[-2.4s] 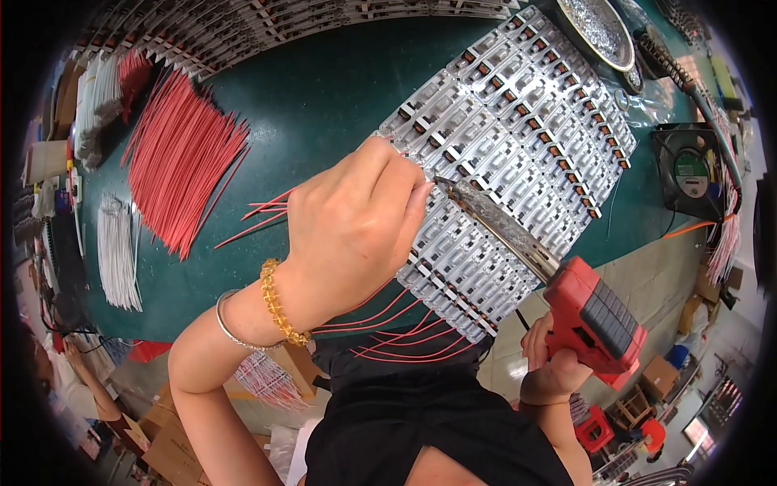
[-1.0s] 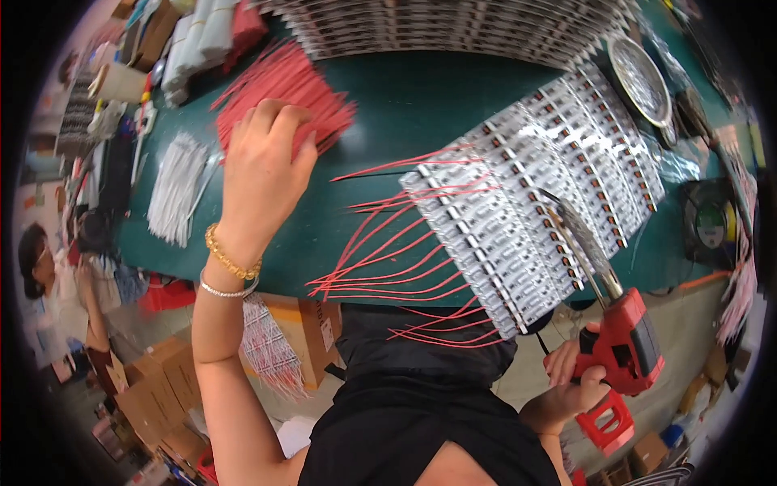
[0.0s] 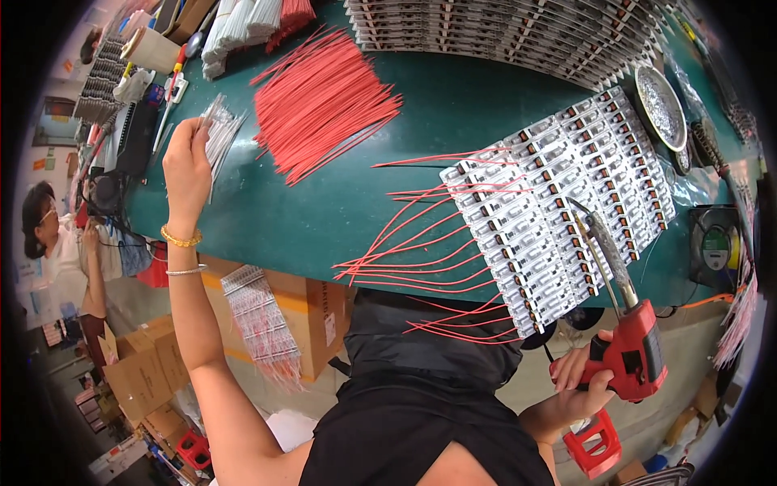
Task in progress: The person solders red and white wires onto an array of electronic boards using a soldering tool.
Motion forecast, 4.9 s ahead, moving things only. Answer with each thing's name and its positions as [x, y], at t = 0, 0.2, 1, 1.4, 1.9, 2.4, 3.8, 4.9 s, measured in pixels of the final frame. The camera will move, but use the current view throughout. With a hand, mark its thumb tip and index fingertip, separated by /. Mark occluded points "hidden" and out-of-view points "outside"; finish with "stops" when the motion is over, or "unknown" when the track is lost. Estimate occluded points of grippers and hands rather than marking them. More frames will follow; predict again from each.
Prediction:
red soldering gun: [634, 328] [635, 324] [638, 326] [632, 324] [585, 305] [573, 309] [577, 318] [578, 325]
small bunch of white wires: [211, 124] [203, 138] [249, 150] [322, 172] [380, 201] [384, 202] [393, 213] hidden
left hand: [201, 130]/[204, 127] [215, 127]/[218, 125] [283, 147]/[273, 146] [360, 164]/[354, 157] [424, 183]/[415, 183] [426, 182]/[417, 184] [432, 200]/[427, 202] unknown
right hand: [611, 377]/[601, 323] [613, 376]/[604, 323] [616, 375]/[610, 326] [606, 385]/[600, 321] [559, 389]/[556, 310] [537, 385]/[541, 331] [547, 395]/[543, 338] [543, 398]/[550, 331]

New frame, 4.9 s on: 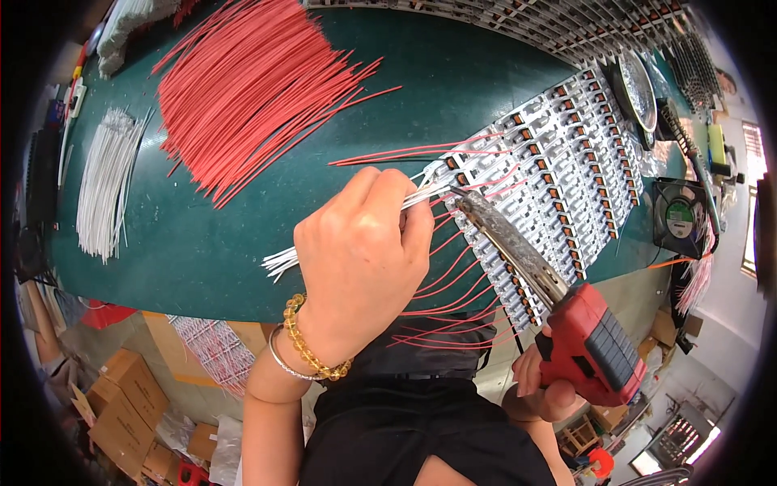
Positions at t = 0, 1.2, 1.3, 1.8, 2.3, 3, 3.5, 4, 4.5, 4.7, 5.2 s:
red soldering gun: [577, 316] [564, 306] [568, 311] [601, 290] [662, 254] [623, 321] [568, 336] [562, 331] [582, 340] [579, 344] [565, 340]
small bunch of white wires: hidden [361, 222] [362, 222] [350, 226] [223, 222] [368, 255] [368, 243] [372, 243] [375, 243] [375, 249] [378, 251]
right hand: [562, 396]/[541, 318] [554, 386]/[544, 318] [561, 388]/[546, 319] [594, 362]/[573, 294] [638, 291]/[612, 292] [614, 383]/[589, 309] [558, 410]/[537, 370] [546, 394]/[524, 363] [563, 411]/[536, 326] [569, 413]/[539, 331] [554, 401]/[535, 368]

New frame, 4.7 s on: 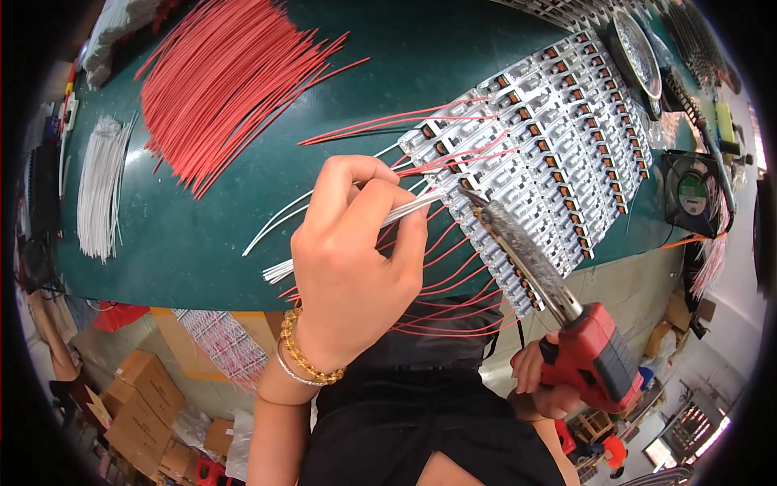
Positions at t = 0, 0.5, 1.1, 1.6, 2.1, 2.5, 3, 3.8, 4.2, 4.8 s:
red soldering gun: [586, 332] [571, 327] [586, 334] [587, 342] [576, 342] [572, 340] [577, 340] [583, 348] [565, 344] [581, 351]
small bunch of white wires: [354, 231] [358, 234] [365, 239] [364, 238] [370, 236] [370, 237] [369, 235] [378, 263] stops
left hand: [412, 211]/[404, 207] [413, 214]/[407, 209] [419, 222]/[414, 213] [403, 220]/[411, 204] [417, 224]/[413, 215] [419, 226]/[414, 216] [417, 223]/[416, 214] [431, 237]/[428, 239] [427, 239]/[424, 239] [432, 248]/[428, 245]
right hand: [574, 408]/[543, 317] [557, 395]/[539, 357] [563, 413]/[540, 317] [569, 412]/[535, 326] [563, 404]/[529, 387] [559, 400]/[526, 387] [557, 397]/[532, 391] [562, 412]/[542, 331] [545, 396]/[541, 362] [562, 412]/[532, 377]

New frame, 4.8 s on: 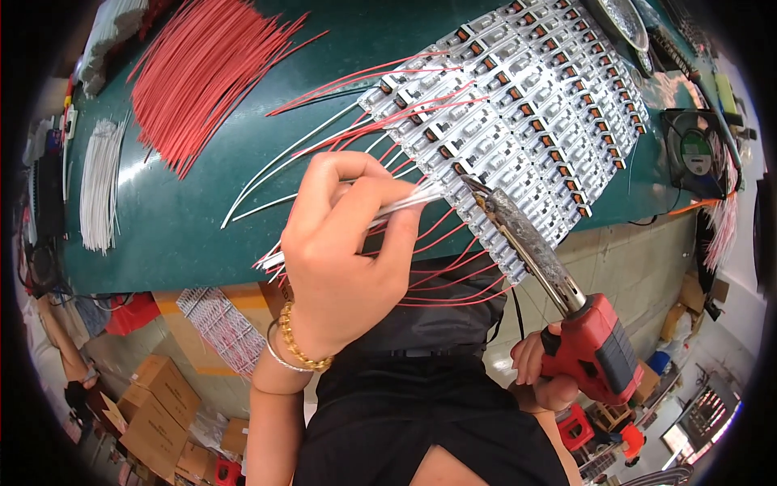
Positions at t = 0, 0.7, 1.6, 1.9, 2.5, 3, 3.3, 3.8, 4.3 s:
red soldering gun: [589, 322] [587, 331] [575, 331] [587, 333] [597, 343] [580, 343] [586, 346] [578, 347] [574, 345]
small bunch of white wires: [352, 224] [366, 233] [378, 238] [379, 237] [385, 259] stops
left hand: [407, 209]/[400, 203] [412, 213]/[409, 207] [429, 224]/[423, 220] [426, 223]/[423, 221] [425, 244]/[423, 246] [441, 239]/[435, 245] stops
right hand: [569, 393]/[536, 354] [571, 382]/[536, 372] [549, 367]/[539, 354] [575, 401]/[553, 320] [578, 406]/[560, 330] [570, 409]/[539, 373] [567, 409]/[537, 378] [562, 410]/[538, 378] [564, 400]/[529, 389]

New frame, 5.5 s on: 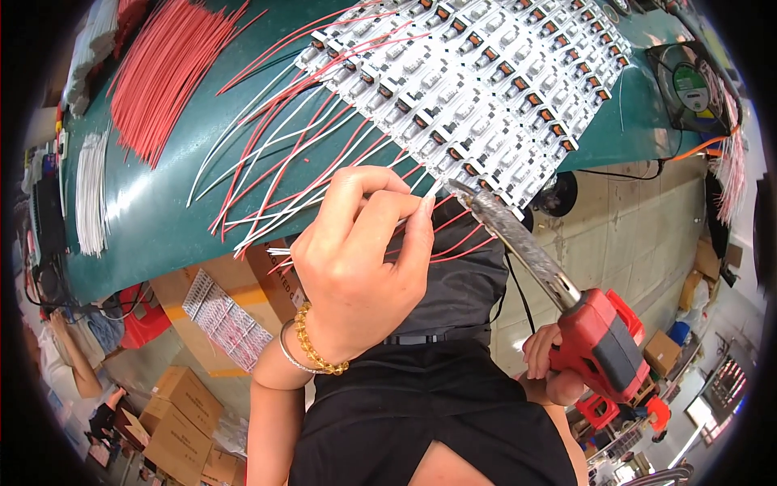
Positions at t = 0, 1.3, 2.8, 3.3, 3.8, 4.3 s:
red soldering gun: [588, 318] [593, 335] [598, 347] [603, 351] [590, 352] [619, 334]
small bunch of white wires: [359, 225] [372, 231] [395, 241] [406, 249] [411, 255] [402, 245]
left hand: [417, 205]/[408, 212] [429, 218]/[422, 219] [443, 231]/[449, 222] [450, 242]/[454, 235] [465, 242]/[466, 237] [461, 240]/[459, 234]
right hand: [569, 369]/[556, 339] [580, 400]/[551, 363] [580, 398]/[566, 355] [590, 382]/[575, 361] [575, 378]/[562, 361] [602, 397]/[576, 328]

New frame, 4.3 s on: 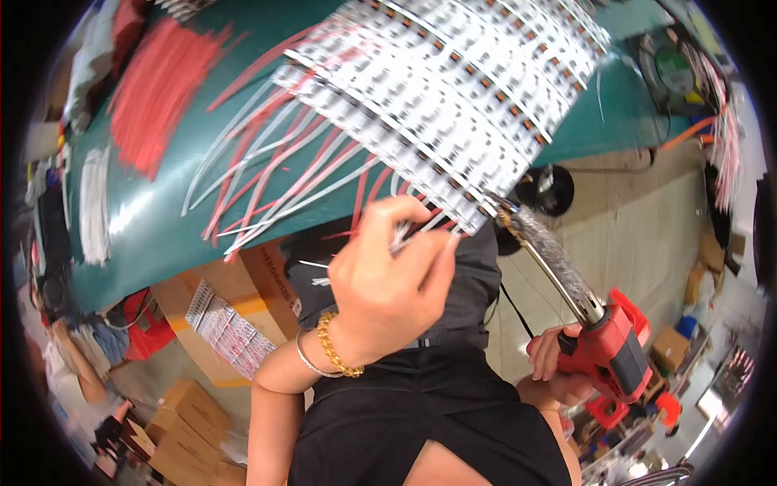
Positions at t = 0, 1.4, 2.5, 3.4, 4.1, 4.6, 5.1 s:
red soldering gun: [607, 333] [596, 103] [575, 115] [563, 123] [574, 129] [581, 143] [574, 161]
small bunch of white wires: [382, 253] [225, 104] [296, 78] [283, 88] [285, 89] [298, 86] [295, 89]
left hand: [439, 246]/[436, 241] [217, 94]/[220, 100] [332, 46]/[316, 56] [330, 63]/[313, 77] [331, 62]/[314, 74] [346, 65]/[332, 65] [348, 71]/[336, 70]
right hand: [591, 397]/[563, 328] [609, 208]/[573, 135] [597, 199]/[542, 155] [603, 204]/[534, 170] [598, 216]/[529, 162] [609, 222]/[543, 171] [572, 244]/[549, 197]

